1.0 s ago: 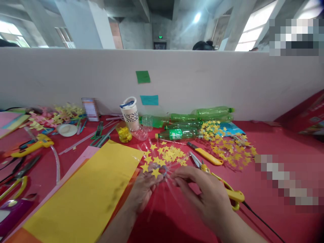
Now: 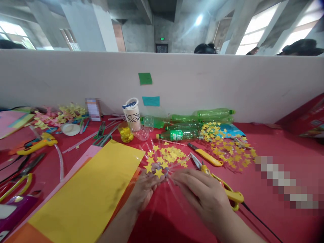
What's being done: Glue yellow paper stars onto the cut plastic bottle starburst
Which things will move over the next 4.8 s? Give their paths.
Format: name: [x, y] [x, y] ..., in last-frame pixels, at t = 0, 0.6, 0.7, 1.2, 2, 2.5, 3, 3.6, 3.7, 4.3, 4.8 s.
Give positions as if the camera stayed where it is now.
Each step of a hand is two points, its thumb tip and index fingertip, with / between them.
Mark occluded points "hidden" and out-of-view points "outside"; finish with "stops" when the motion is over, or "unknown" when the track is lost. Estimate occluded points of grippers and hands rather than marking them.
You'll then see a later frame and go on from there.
left hand: [163, 175]/[160, 171] [164, 175]/[161, 170] [164, 174]/[161, 171] [164, 176]/[162, 171] [167, 181]/[164, 176] [165, 179]/[162, 178] [163, 173]/[164, 166] [166, 176]/[164, 170] stops
right hand: [181, 184]/[170, 181] [180, 183]/[172, 183] [180, 184]/[174, 184] [179, 184]/[170, 177] [180, 187]/[175, 195] [176, 189]/[171, 185] [196, 175]/[187, 172] [185, 185]/[175, 189] [187, 184]/[176, 186] [180, 184]/[173, 181] [180, 190]/[172, 192]

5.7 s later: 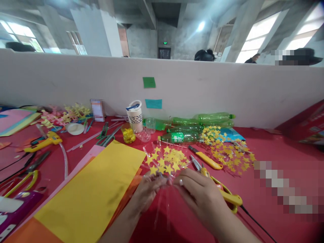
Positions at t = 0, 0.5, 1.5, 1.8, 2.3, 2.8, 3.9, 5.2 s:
clear plastic bottle starburst with yellow stars: [165, 174] [166, 173] [163, 167] [164, 168] stops
left hand: [167, 179]/[168, 177] [167, 178]/[165, 176] [162, 172]/[162, 164] [163, 175]/[160, 169] [167, 177]/[164, 173] [166, 177]/[163, 173] [166, 178]/[164, 172] [165, 176]/[161, 173]
right hand: [180, 184]/[174, 191] [178, 188]/[172, 188] [186, 189]/[181, 194] [182, 190]/[176, 196] [183, 182]/[177, 186] [182, 183]/[175, 179] [182, 187]/[173, 183] [181, 188]/[174, 179]

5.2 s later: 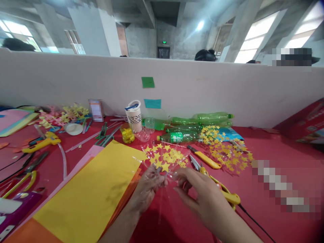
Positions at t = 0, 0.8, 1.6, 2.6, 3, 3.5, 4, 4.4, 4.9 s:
left hand: [164, 176]/[160, 173] [166, 179]/[163, 175] [166, 179]/[163, 175] [163, 175]/[163, 167] [162, 173]/[164, 167] [164, 176]/[165, 169] stops
right hand: [180, 188]/[172, 179] [180, 187]/[173, 186] [182, 186]/[175, 186] [203, 178]/[194, 174] [187, 184]/[181, 180] [186, 183]/[183, 187] [184, 181]/[180, 180] [184, 181]/[177, 179] [185, 178]/[180, 182]

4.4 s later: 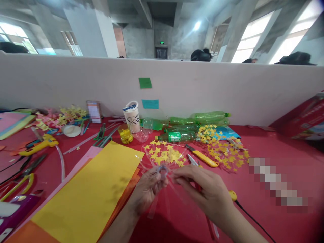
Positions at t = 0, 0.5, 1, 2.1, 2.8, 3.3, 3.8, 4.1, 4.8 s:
clear plastic bottle starburst with yellow stars: [163, 167] [162, 168] [163, 168] [163, 173] [157, 176] stops
left hand: [161, 174]/[163, 166] [162, 173]/[164, 168] [161, 175]/[164, 169] [162, 178]/[159, 175] [143, 186]/[142, 169] [131, 172]/[131, 170] [131, 172]/[131, 171] [130, 173]/[130, 170] [178, 177]/[180, 180]
right hand: [180, 179]/[173, 177] [181, 176]/[176, 180] [182, 178]/[175, 176] [179, 163]/[181, 161] [172, 159]/[174, 161] [176, 155]/[175, 150] [175, 155]/[175, 151] [175, 153]/[174, 149] [183, 178]/[177, 169]

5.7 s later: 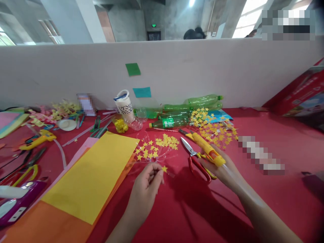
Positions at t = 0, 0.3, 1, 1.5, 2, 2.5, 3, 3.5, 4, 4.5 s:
yellow paper star: [165, 169] [175, 172] [151, 156] [151, 156] [152, 156] [152, 156] [150, 161] [154, 170] [152, 169] [144, 168]
left hand: [163, 171]/[164, 178] [173, 175]/[176, 178] [151, 160]/[152, 160] [152, 160]/[153, 160] [153, 159]/[154, 160] [153, 161]/[155, 161] [149, 162]/[150, 165] [156, 172]/[152, 179] [139, 169]/[140, 169] [147, 169]/[148, 169]

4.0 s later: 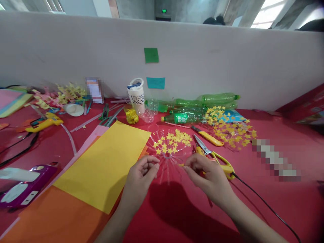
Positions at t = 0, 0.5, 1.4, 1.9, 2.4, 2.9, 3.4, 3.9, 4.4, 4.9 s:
yellow paper star: [181, 165] [168, 163] [168, 162] [169, 161] [168, 163] [166, 156] [166, 156] [166, 156] [166, 156] hidden
left hand: [160, 164]/[160, 164] [167, 164]/[168, 164] [169, 165]/[170, 164] [170, 161]/[171, 165] [168, 160]/[169, 164] [161, 157]/[161, 153] [157, 141]/[156, 140] [157, 140]/[157, 139] [159, 141]/[158, 139] [189, 149]/[189, 151]
right hand: [186, 168]/[186, 170] [172, 167]/[173, 167] [172, 165]/[173, 165] [173, 166]/[173, 166] [174, 165]/[171, 166] [194, 148]/[192, 149] [192, 134]/[194, 139] [182, 140]/[180, 136] [185, 130]/[184, 128] [193, 145]/[192, 143]

